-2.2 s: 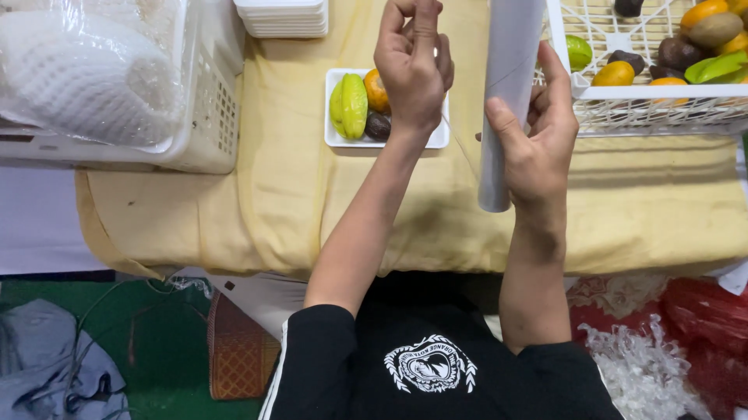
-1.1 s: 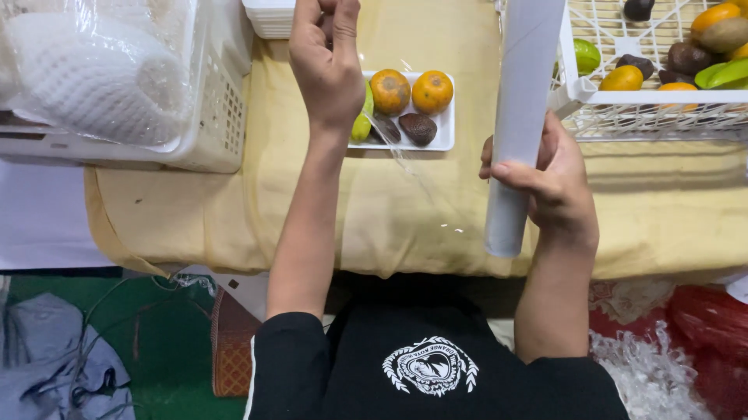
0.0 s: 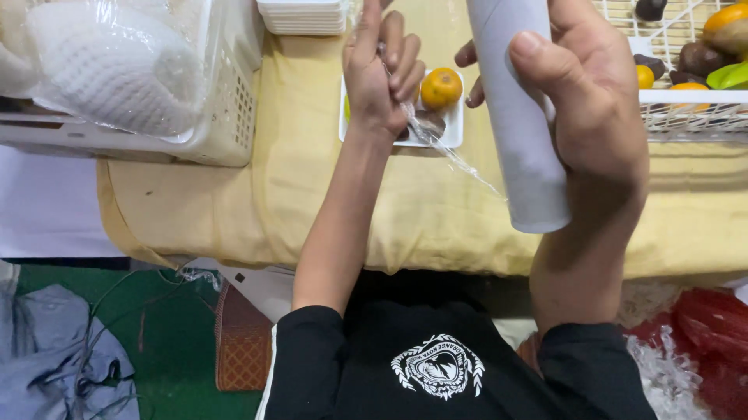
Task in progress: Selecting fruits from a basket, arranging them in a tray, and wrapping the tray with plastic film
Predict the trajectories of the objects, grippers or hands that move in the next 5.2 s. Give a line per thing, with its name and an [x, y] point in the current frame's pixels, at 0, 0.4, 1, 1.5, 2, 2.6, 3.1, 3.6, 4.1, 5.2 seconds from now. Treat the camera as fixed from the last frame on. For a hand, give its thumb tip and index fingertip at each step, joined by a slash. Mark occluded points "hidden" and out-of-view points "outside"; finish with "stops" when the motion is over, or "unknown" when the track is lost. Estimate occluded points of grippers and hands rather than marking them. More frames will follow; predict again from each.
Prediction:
roll of plastic film: [514, 58] [503, 81] [505, 93] [505, 109] [511, 121] [502, 123] [502, 125] [497, 119] stops
white foam tray of fruit: [402, 107] [402, 107] [402, 107] [402, 107] [402, 107] [402, 107] [402, 107] [402, 107] [402, 105] [404, 88]
left hand: [357, 2]/outside outside/[287, 11] [279, 26]/[298, 22] [272, 52]/[277, 13] [275, 83]/[284, 40] [291, 85]/[293, 57] [298, 57]/[287, 60] [413, 91]/[357, 44] [395, 94]/[352, 54] [393, 81]/[347, 28]
right hand: [521, 43]/[489, 5] [478, 98]/[491, 86] [496, 129]/[504, 111] [508, 129]/[519, 93] [504, 142]/[510, 104] [488, 152]/[487, 111] [485, 155]/[486, 117] [449, 96]/[472, 52] [423, 93]/[447, 60] [457, 93]/[462, 59]

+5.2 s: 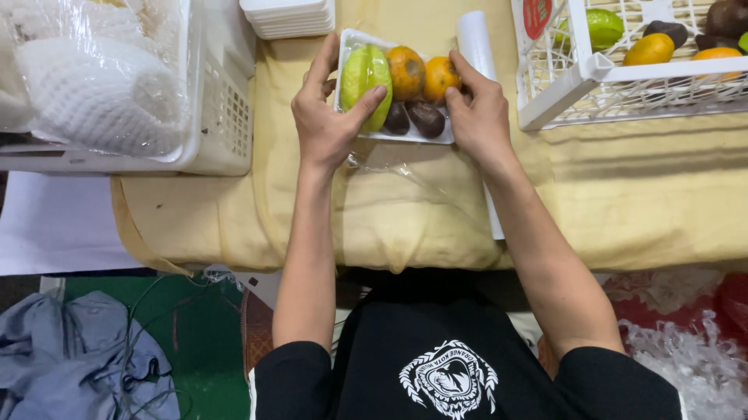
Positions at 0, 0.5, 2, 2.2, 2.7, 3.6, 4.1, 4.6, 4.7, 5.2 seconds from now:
roll of plastic film: [487, 120] [487, 120] [495, 102] [499, 108] [488, 89] [401, 98] [403, 87] [389, 91] [398, 91] [397, 90]
white foam tray of fruit: [397, 89] [402, 83] [378, 93] [361, 103] [348, 76] [403, 60] [402, 46] [393, 35] stops
left hand: [380, 86]/[330, 36] [391, 74]/[371, 47] [317, 97]/[321, 78] [309, 108]/[312, 85] [275, 93]/[283, 59] [345, 82]/[355, 67] [294, 70]/[355, 40] [294, 77]/[304, 64] [266, 80]/[265, 60] [277, 45]/[350, 10]
right hand: [452, 90]/[456, 53] [456, 90]/[461, 55] [502, 93]/[485, 94] [508, 84]/[493, 96] [505, 63]/[507, 42] [484, 35]/[434, 34] [454, 8]/[435, 16] [470, 4]/[431, 16] [471, 6]/[431, 16] [464, 15]/[429, 15]

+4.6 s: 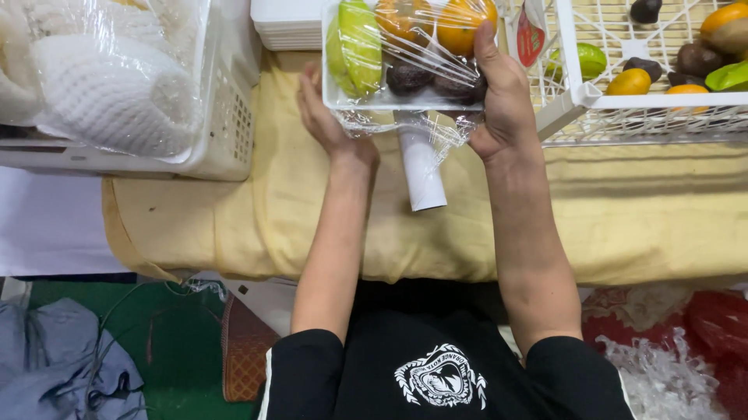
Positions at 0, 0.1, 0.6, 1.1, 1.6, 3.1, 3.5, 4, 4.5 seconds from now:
roll of plastic film: [407, 99] [416, 100] [415, 99] [403, 97] [399, 97] [414, 85] [413, 87] [405, 90] [405, 90]
white foam tray of fruit: [408, 49] [410, 52] [411, 53] [405, 39] [422, 49] [417, 34] [418, 41] [412, 44] [411, 44]
left hand: [306, 83]/[315, 72] [279, 85]/[279, 66] [298, 50]/[369, 23] [353, 90]/[362, 66] [347, 76]/[359, 63] [418, 150]/[399, 125] [407, 126]/[401, 134] [400, 125]/[394, 133] [397, 121]/[390, 128]
right hand: [485, 24]/[444, 33] [485, 26]/[445, 33] [479, 34]/[441, 33] [484, 24]/[446, 26] [501, 35]/[464, 27] [489, 31]/[457, 43] [487, 46]/[454, 54] [476, 55]/[441, 60] [473, 57]/[440, 62]

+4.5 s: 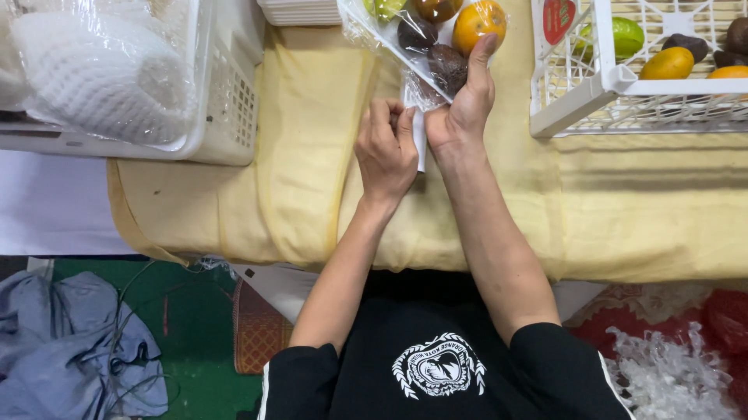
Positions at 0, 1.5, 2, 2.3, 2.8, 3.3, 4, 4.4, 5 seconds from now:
roll of plastic film: [415, 73] [416, 78] [368, 74] [373, 84] [398, 82] [396, 89] [393, 91] [395, 91] [405, 80]
white foam tray of fruit: [423, 21] [417, 16] [444, 36] [455, 44] [455, 62] [447, 71] [447, 71] [447, 71] [458, 61]
left hand: [405, 108]/[398, 115] [412, 86]/[426, 88] [392, 80]/[371, 71] [390, 90]/[373, 87] [404, 97]/[393, 87] [408, 103]/[386, 92] [411, 105]/[382, 92] [408, 102]/[383, 94] [412, 98]/[397, 81]
right hand: [492, 37]/[455, 42] [509, 17]/[461, 12] [536, 30]/[488, 14] [540, 36]/[488, 17] [515, 54]/[501, 49] [451, 115]/[446, 95] [415, 156]/[418, 163] [453, 141]/[443, 139] [482, 68]/[534, 50]

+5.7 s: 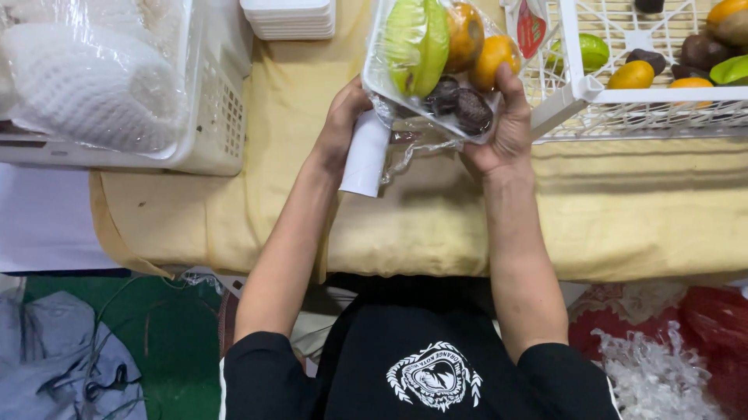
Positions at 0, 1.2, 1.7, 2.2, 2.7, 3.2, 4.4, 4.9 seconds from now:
roll of plastic film: [383, 82] [353, 99] [307, 95] [310, 93] [291, 93] [365, 92] [421, 87] [467, 94]
white foam tray of fruit: [442, 64] [478, 84] [463, 89] [454, 95] [404, 101] [355, 101] stops
left hand: [375, 98]/[388, 87] [354, 125]/[360, 119] [292, 102]/[322, 101] [315, 107]/[314, 90] [277, 70]/[298, 35] [364, 90]/[342, 55] [386, 110]/[366, 48] [389, 119]/[376, 61]
right hand: [499, 67]/[476, 45] [546, 68]/[523, 41] [518, 69]/[508, 66] [490, 73]/[502, 60] [430, 79]/[444, 67] [370, 90]/[395, 76] [391, 63]/[422, 48] [444, 73]/[482, 18]

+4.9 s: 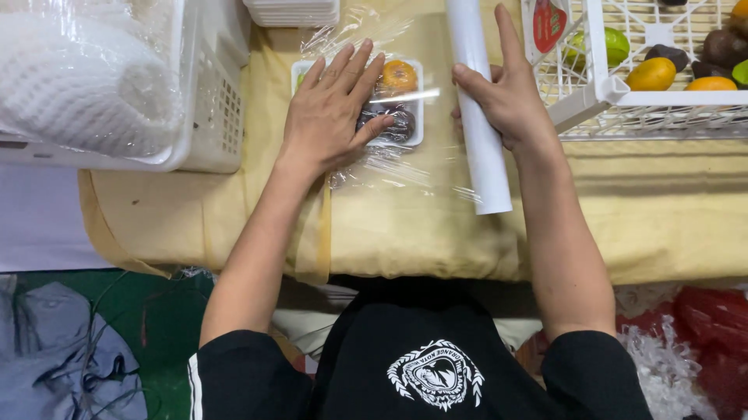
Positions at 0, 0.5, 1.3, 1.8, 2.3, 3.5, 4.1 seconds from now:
roll of plastic film: [477, 93] [492, 104] [489, 99] [488, 98] [489, 100] [491, 82] [493, 64]
left hand: [394, 119]/[381, 56] [392, 126]/[383, 63] [474, 119]/[469, 58] [451, 124]/[445, 58] [452, 124]/[443, 61] [467, 154]/[448, 138] [451, 152]/[448, 153]
right hand: [453, 70]/[496, 11] [486, 89]/[480, 43] [491, 86]/[506, 49] [474, 92]/[470, 66] [470, 97]/[468, 102] [489, 64]/[472, 35] [491, 42]/[474, 28]

